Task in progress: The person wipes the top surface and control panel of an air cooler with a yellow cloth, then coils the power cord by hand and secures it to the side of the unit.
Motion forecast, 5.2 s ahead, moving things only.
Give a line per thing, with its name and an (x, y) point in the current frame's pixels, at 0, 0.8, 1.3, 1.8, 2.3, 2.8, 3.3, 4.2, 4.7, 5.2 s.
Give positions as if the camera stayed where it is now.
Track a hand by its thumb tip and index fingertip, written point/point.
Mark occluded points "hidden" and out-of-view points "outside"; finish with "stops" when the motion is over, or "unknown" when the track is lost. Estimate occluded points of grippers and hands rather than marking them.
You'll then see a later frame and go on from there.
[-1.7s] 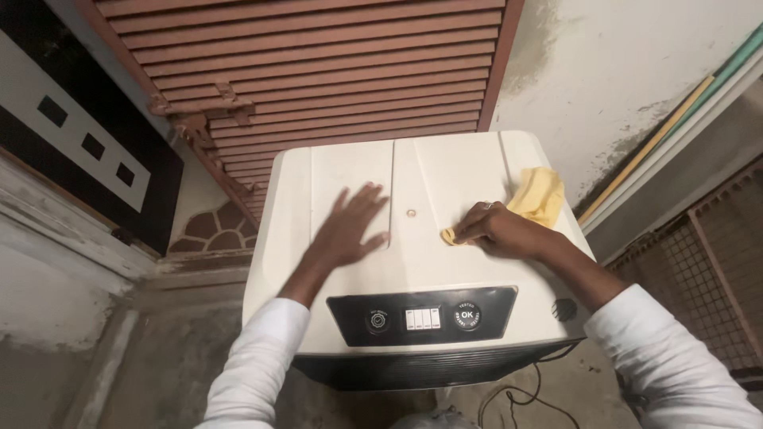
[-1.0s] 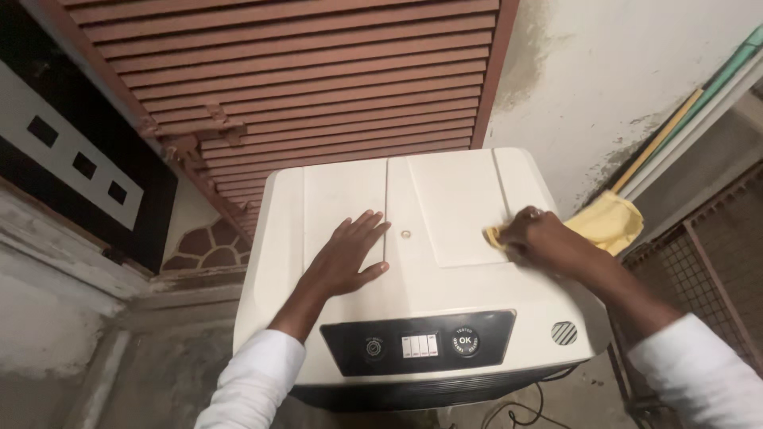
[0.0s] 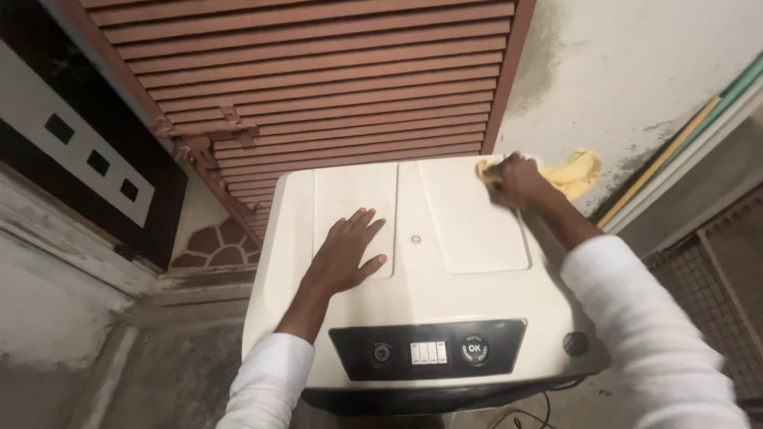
yellow cloth: (563, 176) (526, 159) (484, 155) (516, 157) (524, 160) (548, 242) (548, 240) (563, 230) (580, 254) (536, 147)
left hand: (385, 257)/(380, 221) (387, 248)/(384, 216) (375, 241)/(369, 211) (370, 240)/(364, 212) (371, 239)/(366, 212) (381, 245)/(381, 213) (379, 242)/(374, 213) (538, 288)/(511, 265) stops
right hand: (496, 189)/(482, 170) (462, 169)/(455, 152) (429, 160)/(418, 148) (453, 160)/(447, 146) (520, 168)/(526, 150) (548, 259)/(539, 235) (547, 259)/(536, 231) (566, 247)/(568, 221) (583, 268)/(575, 257) (535, 150)/(528, 137)

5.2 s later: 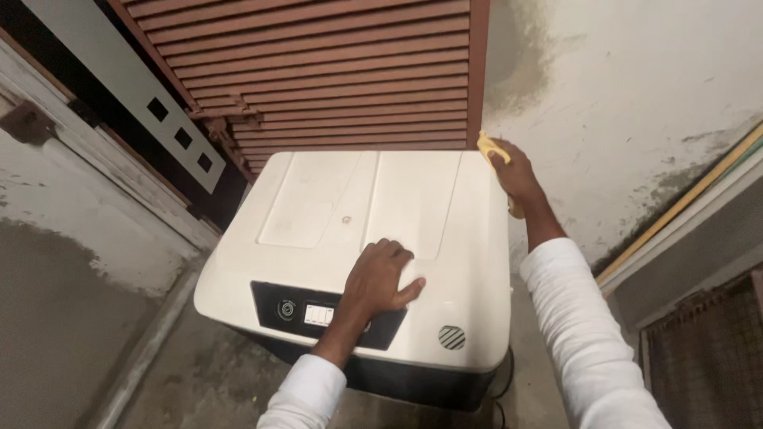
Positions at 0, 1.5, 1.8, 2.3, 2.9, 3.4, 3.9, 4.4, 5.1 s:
yellow cloth: (494, 150) (482, 198) (507, 289) (462, 350) (294, 290) (280, 317) (526, 382) (518, 408) outside
left hand: (422, 281)/(410, 258) (417, 282)/(411, 248) (398, 265)/(409, 244) (298, 260)/(313, 246) (167, 334)/(176, 311) (159, 351)/(166, 326) (269, 348)/(278, 324) outside/(444, 385) (529, 413)/(507, 372)
right hand: (490, 153)/(489, 140) (474, 210)/(468, 196) (468, 289)/(468, 267) (398, 338)/(395, 309) (239, 298)/(235, 270) (263, 359)/(240, 340) (493, 394)/(465, 362) (547, 411)/(560, 379) outside/(597, 414)

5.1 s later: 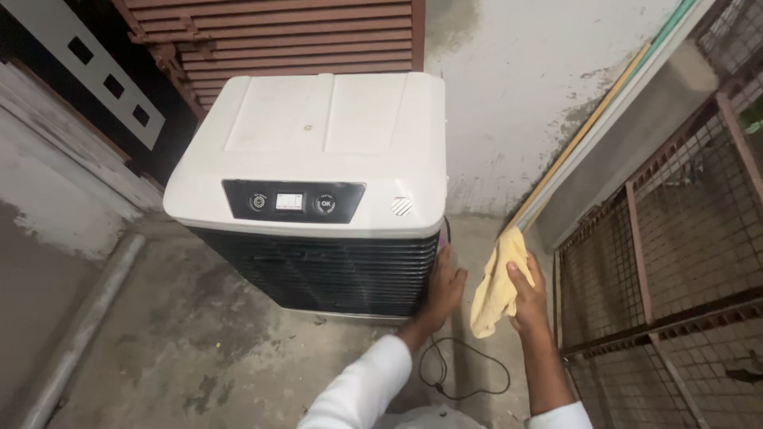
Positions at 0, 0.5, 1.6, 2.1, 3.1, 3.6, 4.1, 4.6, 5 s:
yellow cloth: (498, 281) (487, 258) (485, 309) (528, 327) (465, 265) (492, 293) (565, 312) (582, 314) (566, 310)
black power cord: (457, 342) (468, 340) (482, 343) (495, 271) (494, 339) (512, 350) (533, 280) (559, 294) (508, 279)
left hand: (464, 269)/(447, 242) (482, 288)/(483, 270) (451, 260)/(448, 246) (484, 253)/(493, 259) (492, 295)/(497, 300) (472, 255)/(478, 244) (512, 268)/(513, 271) (565, 306)/(550, 296) (461, 272)/(457, 268)
right hand: (511, 265)/(510, 248) (488, 231)/(492, 209) (468, 271)/(475, 264) (507, 295)/(511, 285) (446, 238)/(457, 228) (482, 280)/(486, 266) (553, 314)/(569, 294) (572, 325)/(581, 303) (546, 313)/(555, 296)

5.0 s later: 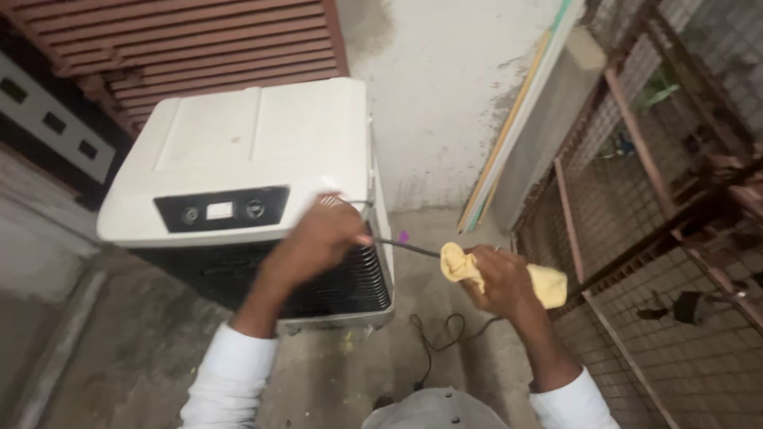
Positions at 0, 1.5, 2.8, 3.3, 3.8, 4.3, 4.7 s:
yellow cloth: (475, 271) (455, 238) (469, 244) (475, 252) (462, 248) (465, 255) (505, 262)
black power cord: (417, 249) (376, 197) (361, 246) (289, 299) (367, 252) (388, 279) (375, 261)
left hand: (370, 246)/(366, 244) (329, 251)/(320, 248) (271, 238)/(276, 240) (396, 269)/(388, 264) (311, 265)/(302, 261) (393, 276)/(387, 267) (321, 277)/(312, 283)
right hand: (458, 277)/(464, 260) (452, 246)/(459, 234) (466, 249)/(468, 240) (419, 266)/(416, 255) (458, 252)/(459, 242) (411, 276)/(404, 262) (453, 259)/(452, 247)

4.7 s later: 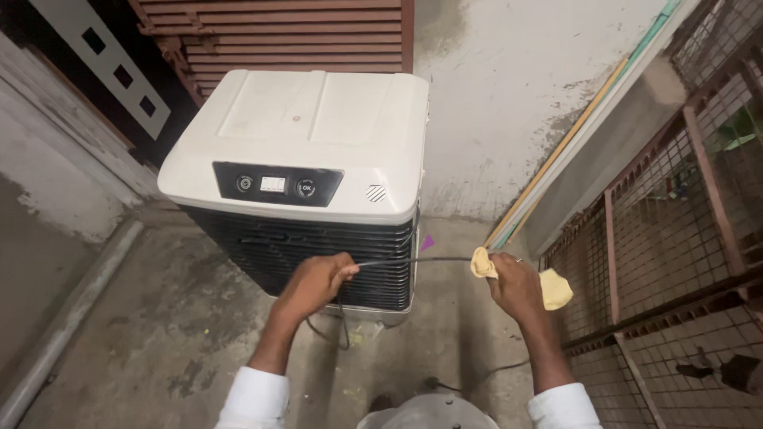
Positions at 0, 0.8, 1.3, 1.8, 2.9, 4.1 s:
yellow cloth: (542, 286) (565, 278) (500, 270) (550, 287) (527, 270) (471, 308)
black power cord: (411, 260) (398, 261) (410, 332) (410, 262) (412, 306) (432, 296)
left hand: (358, 265)/(348, 270) (330, 260)/(326, 270) (423, 270)/(418, 266) (350, 258)/(343, 267) (389, 279)/(384, 278) (432, 294)/(427, 289)
right hand: (488, 273)/(490, 261) (502, 269)/(507, 256) (442, 280)/(438, 268) (493, 271)/(497, 259) (475, 274)/(467, 261) (446, 265)/(442, 270)

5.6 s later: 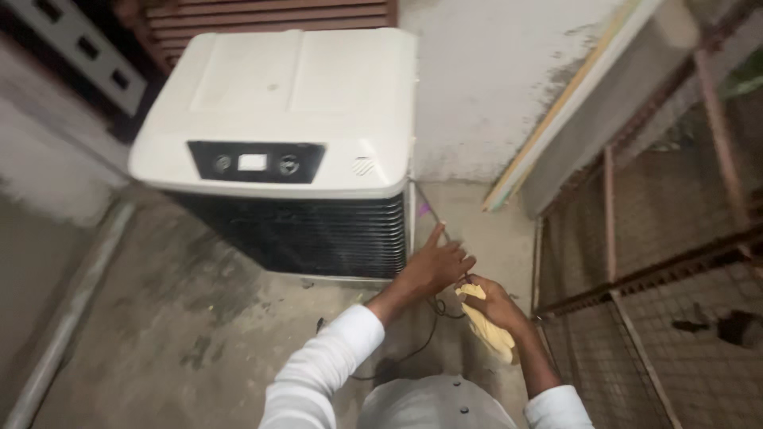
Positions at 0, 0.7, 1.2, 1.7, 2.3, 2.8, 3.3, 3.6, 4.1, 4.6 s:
yellow cloth: (486, 324) (510, 315) (561, 265) (522, 272) (437, 311) (510, 279) (423, 307) (411, 323) (446, 307) (459, 294)
black power cord: (447, 306) (553, 217) (500, 225) (487, 254) (483, 278) (448, 243) (394, 267) (369, 276) (401, 268) (402, 269)
left hand: (461, 270)/(468, 260) (474, 275)/(463, 231) (435, 259)/(432, 260) (456, 279)/(444, 287) (426, 284)/(427, 275) (347, 294)/(349, 307) (301, 326)/(297, 331) (282, 317)/(288, 325) (329, 303)/(333, 294) (340, 365)/(366, 320)
right hand: (463, 299)/(459, 288) (532, 262)/(508, 268) (549, 234)/(567, 229) (507, 261)/(504, 250) (428, 309)/(421, 276) (531, 240)/(543, 216) (431, 276)/(417, 261) (404, 300)/(411, 262) (451, 260)/(450, 255) (473, 239)/(473, 235)

